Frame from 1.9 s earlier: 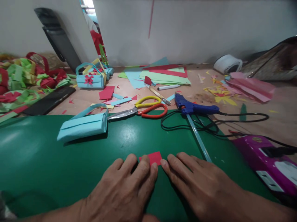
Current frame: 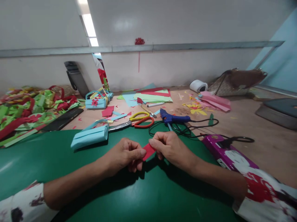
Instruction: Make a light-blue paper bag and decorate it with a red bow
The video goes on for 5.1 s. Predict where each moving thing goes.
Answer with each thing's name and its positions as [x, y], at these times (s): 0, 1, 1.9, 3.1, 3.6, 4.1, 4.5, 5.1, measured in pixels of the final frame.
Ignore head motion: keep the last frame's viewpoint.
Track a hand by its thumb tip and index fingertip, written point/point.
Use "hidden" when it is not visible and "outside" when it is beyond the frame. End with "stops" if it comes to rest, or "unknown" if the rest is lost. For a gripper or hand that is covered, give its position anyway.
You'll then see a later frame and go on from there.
small folded red paper: [148, 152] [151, 146] stops
left hand: [151, 150]/[142, 162] [150, 139]/[151, 156] [154, 144]/[153, 154] [157, 149]/[157, 152] [154, 147]/[155, 151] [155, 148]/[155, 152] [152, 145]/[152, 150] [152, 149]/[150, 156]
right hand: [149, 141]/[156, 151] [160, 150]/[151, 154] [152, 145]/[156, 154] [154, 144]/[158, 152] [153, 144]/[157, 151] [154, 144]/[158, 152] [154, 144]/[157, 147] [153, 147]/[155, 154]

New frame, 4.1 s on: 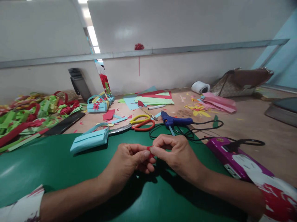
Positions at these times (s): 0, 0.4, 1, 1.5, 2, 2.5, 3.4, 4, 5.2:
small folded red paper: [149, 150] [150, 150] [150, 151] [151, 151] [152, 151] [152, 153] [150, 149] [152, 148] [151, 159]
left hand: [154, 151]/[155, 156] [151, 149]/[151, 154] [152, 153]/[150, 161] [152, 153]/[150, 159] [148, 152]/[148, 158] [149, 153]/[147, 162] [150, 154]/[150, 160] [148, 152]/[145, 157] [152, 154]/[147, 166]
right hand: [153, 148]/[158, 156] [153, 148]/[156, 150] [152, 150]/[155, 158] [152, 148]/[155, 157] [151, 154]/[152, 161] [154, 156]/[154, 163] [151, 152]/[153, 160] [154, 150]/[155, 160] [150, 152]/[155, 162]

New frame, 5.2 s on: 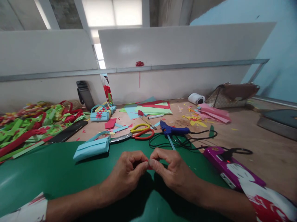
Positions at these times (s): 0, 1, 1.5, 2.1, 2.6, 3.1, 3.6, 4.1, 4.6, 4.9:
small folded red paper: [149, 166] [129, 142] [131, 145] [127, 135] [132, 136] [148, 163] [130, 133] [134, 121] stops
scissors with yellow and orange handles: [132, 134] [132, 134] [131, 134] [155, 122] [156, 138] [154, 140] [154, 143] [153, 149] stops
left hand: [151, 161]/[146, 173] [132, 142]/[127, 148] [133, 146]/[130, 152] [130, 135]/[126, 140] [134, 135]/[130, 142] [150, 163]/[146, 167] [131, 134]/[127, 139] [134, 120]/[130, 123] [135, 123]/[130, 126] [134, 123]/[130, 124]
right hand: [149, 159]/[153, 169] [140, 136]/[139, 141] [133, 138]/[130, 131] [155, 130]/[151, 113] [146, 145]/[150, 135] [143, 156]/[147, 134] [149, 149]/[145, 140] [149, 164]/[145, 150] [149, 160]/[144, 151] [146, 155]/[144, 150]

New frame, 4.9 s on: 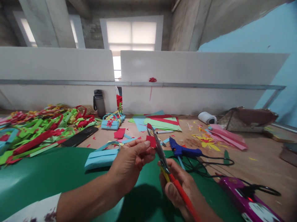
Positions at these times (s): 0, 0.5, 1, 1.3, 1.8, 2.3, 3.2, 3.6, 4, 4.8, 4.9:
right hand: [165, 180]/[158, 172] [165, 181]/[159, 173] [164, 180]/[158, 172] [164, 180]/[158, 172] [164, 178]/[159, 171] [165, 177]/[159, 173] [166, 179]/[159, 172] [166, 180]/[159, 174] [166, 181]/[161, 177] [168, 184]/[163, 181] [168, 184]/[163, 181]

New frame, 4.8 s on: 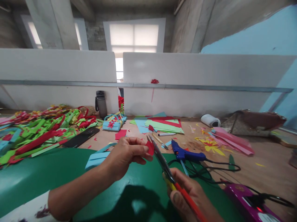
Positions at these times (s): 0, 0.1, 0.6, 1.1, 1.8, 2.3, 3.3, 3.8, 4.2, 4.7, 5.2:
small folded red paper: [150, 148] [150, 148] [149, 149] [148, 149] [147, 150] [148, 150] [150, 149] [150, 150] [154, 163] [150, 179] [154, 189]
scissors with yellow and orange handles: [172, 179] [172, 180] [172, 180] [173, 182] [173, 182] [173, 181] [173, 181] [169, 172] [152, 171] [147, 162] [147, 162]
left hand: [151, 149]/[147, 150] [151, 149]/[148, 150] [150, 150]/[146, 151] [148, 151]/[147, 152] [148, 152]/[145, 152] [148, 151]/[145, 150] [150, 151]/[145, 149] [152, 150]/[146, 151] [154, 164]/[150, 165] [155, 180]/[151, 184] [159, 184]/[153, 194]
right hand: [171, 190]/[165, 187] [171, 190]/[165, 187] [170, 191]/[164, 186] [170, 192]/[165, 187] [169, 192]/[165, 188] [170, 192]/[165, 188] [171, 192]/[164, 188] [160, 181]/[160, 170] [151, 178]/[148, 172] [152, 171]/[156, 186] [155, 181]/[157, 197]

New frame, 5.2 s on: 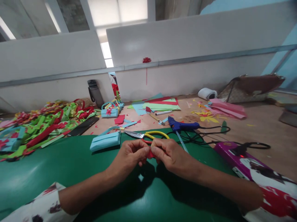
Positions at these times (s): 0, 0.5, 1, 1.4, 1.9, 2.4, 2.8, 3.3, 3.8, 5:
small folded red paper: [150, 153] [148, 148] [148, 147] [150, 146] [153, 145] [151, 147] [146, 150] [155, 183] [154, 182] [151, 175]
left hand: [153, 148]/[149, 156] [148, 142]/[147, 153] [147, 141]/[146, 152] [152, 146]/[149, 152] [148, 144]/[145, 148] [149, 141]/[151, 145] [147, 142]/[147, 144] [143, 142]/[142, 140] [148, 147]/[147, 149] [153, 154]/[153, 156]
right hand: [150, 147]/[153, 159] [152, 149]/[151, 155] [153, 149]/[154, 156] [150, 145]/[153, 155] [152, 146]/[156, 155] [151, 147]/[153, 151] [148, 152]/[148, 147] [150, 158]/[151, 162] [158, 186]/[156, 184] [154, 181]/[154, 181]

